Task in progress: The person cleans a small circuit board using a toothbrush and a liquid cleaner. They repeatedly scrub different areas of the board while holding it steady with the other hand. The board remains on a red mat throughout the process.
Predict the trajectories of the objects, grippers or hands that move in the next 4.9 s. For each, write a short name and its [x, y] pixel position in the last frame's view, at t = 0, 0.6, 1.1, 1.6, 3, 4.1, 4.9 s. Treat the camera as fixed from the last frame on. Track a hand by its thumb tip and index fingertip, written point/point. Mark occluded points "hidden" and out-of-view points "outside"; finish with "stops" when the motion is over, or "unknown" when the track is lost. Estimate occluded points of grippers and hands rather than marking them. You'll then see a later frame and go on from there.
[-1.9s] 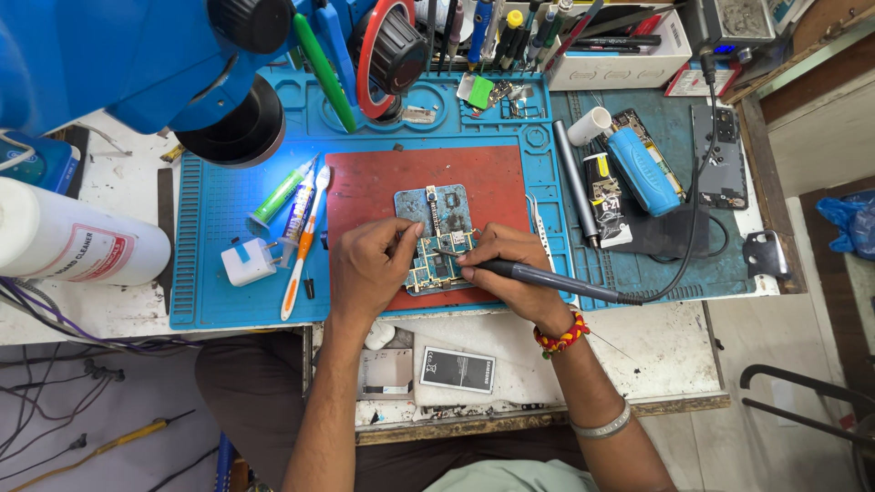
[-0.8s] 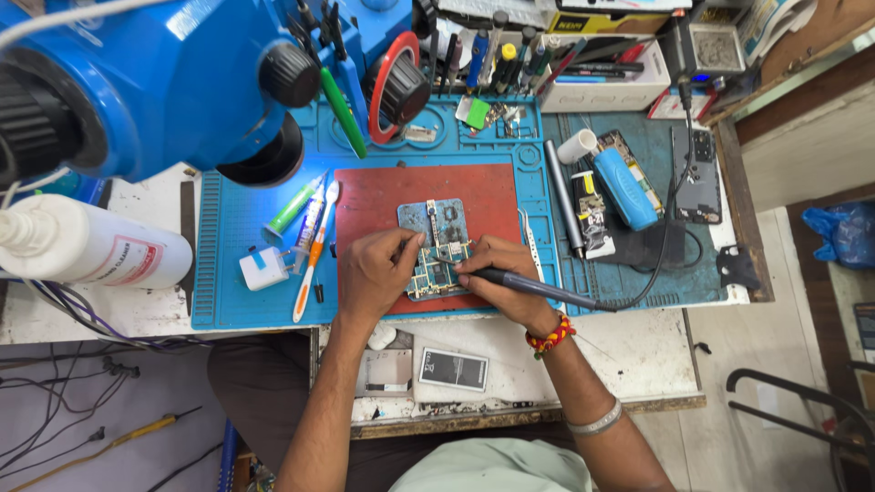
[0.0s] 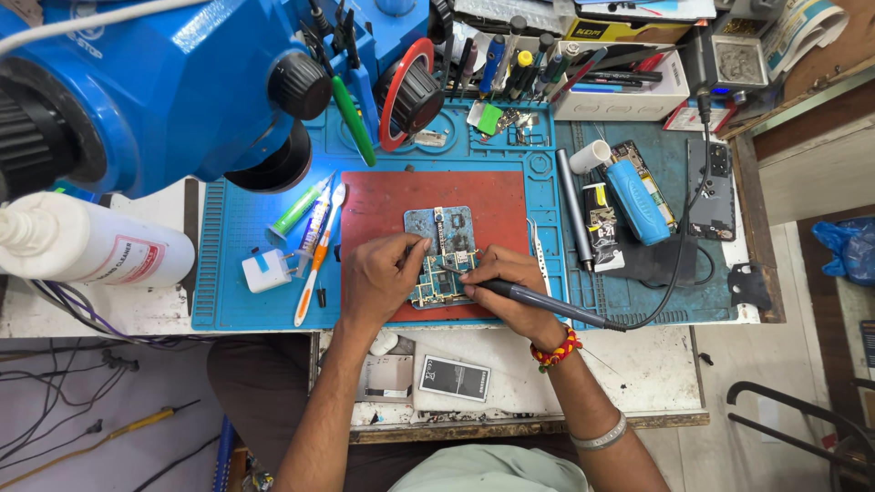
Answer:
dark blue-grey soldering iron: [529, 297] [528, 299] [535, 300] [575, 282] hidden [823, 10] [823, 10]
left hand: [426, 241]/[420, 247] [426, 242]/[420, 247] [427, 242]/[420, 248] [428, 243]/[421, 247] [423, 243]/[416, 249] [419, 245]/[414, 249] [416, 265]/[407, 239]
right hand: [467, 291]/[467, 281] [466, 292]/[465, 282] [469, 292]/[468, 282] [521, 258]/[516, 244] outside [599, 109]/[594, 93] [313, 240]/[318, 242]

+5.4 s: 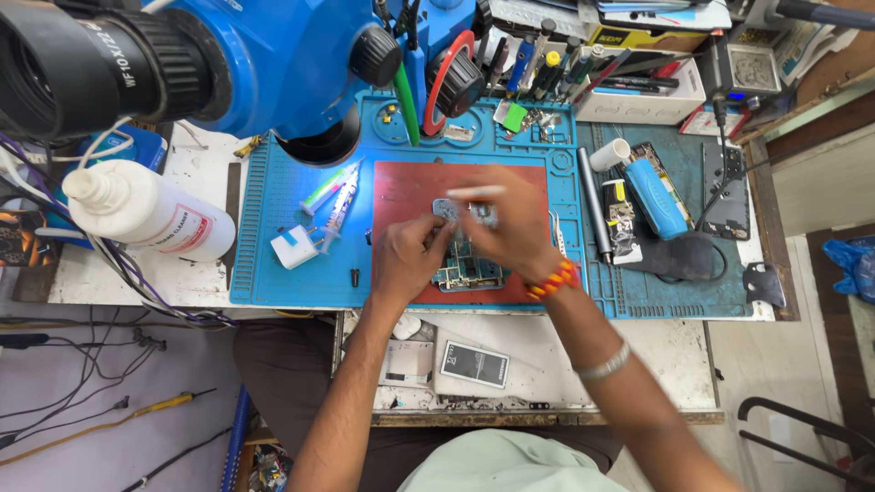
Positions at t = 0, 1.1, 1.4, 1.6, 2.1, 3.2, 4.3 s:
orange and white toothbrush: [489, 191] [543, 244] [541, 242] [542, 240] [540, 239] stops
right hand: [463, 205]/[463, 189] [543, 235]/[543, 235] [544, 235]/[595, 196] [550, 229]/[622, 200] [552, 227]/[617, 199] [551, 227]/[611, 198] [546, 226]/[604, 197]

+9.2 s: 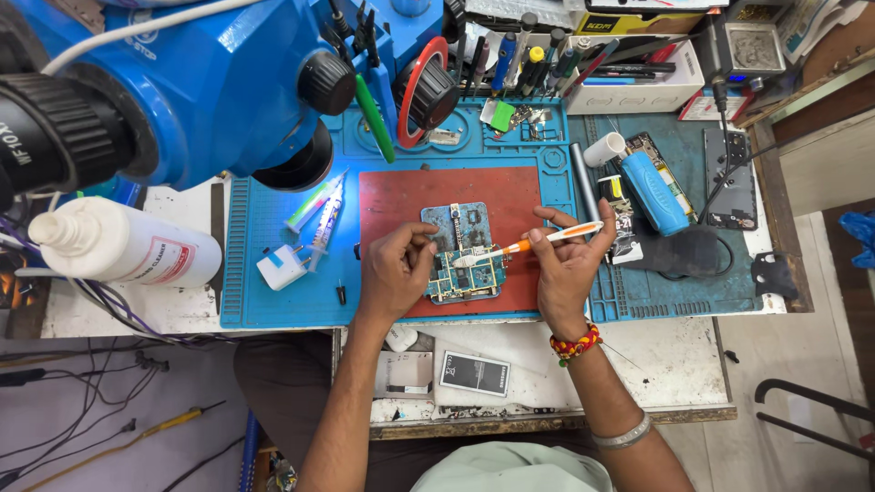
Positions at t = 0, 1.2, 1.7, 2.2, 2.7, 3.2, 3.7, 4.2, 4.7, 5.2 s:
right hand: [536, 233]/[599, 199] [534, 231]/[597, 195] [533, 234]/[593, 198] [537, 230]/[600, 198] [539, 229]/[600, 198] [532, 232]/[593, 197] [540, 231]/[594, 201] [541, 230]/[570, 202] stops

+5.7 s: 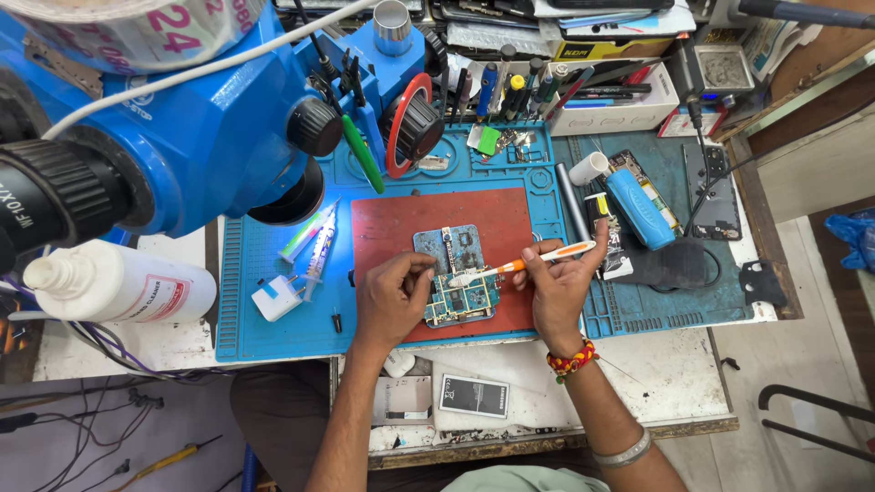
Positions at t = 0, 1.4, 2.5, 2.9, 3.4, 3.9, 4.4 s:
orange and white toothbrush: [522, 264] [516, 269] [518, 267] [525, 265] [517, 266] [523, 284] [510, 325]
right hand: [528, 251]/[599, 217] [523, 257]/[578, 217] [526, 255]/[582, 218] [536, 252]/[592, 220] [526, 255]/[575, 223] [551, 280]/[559, 278] [527, 350]/[502, 304]

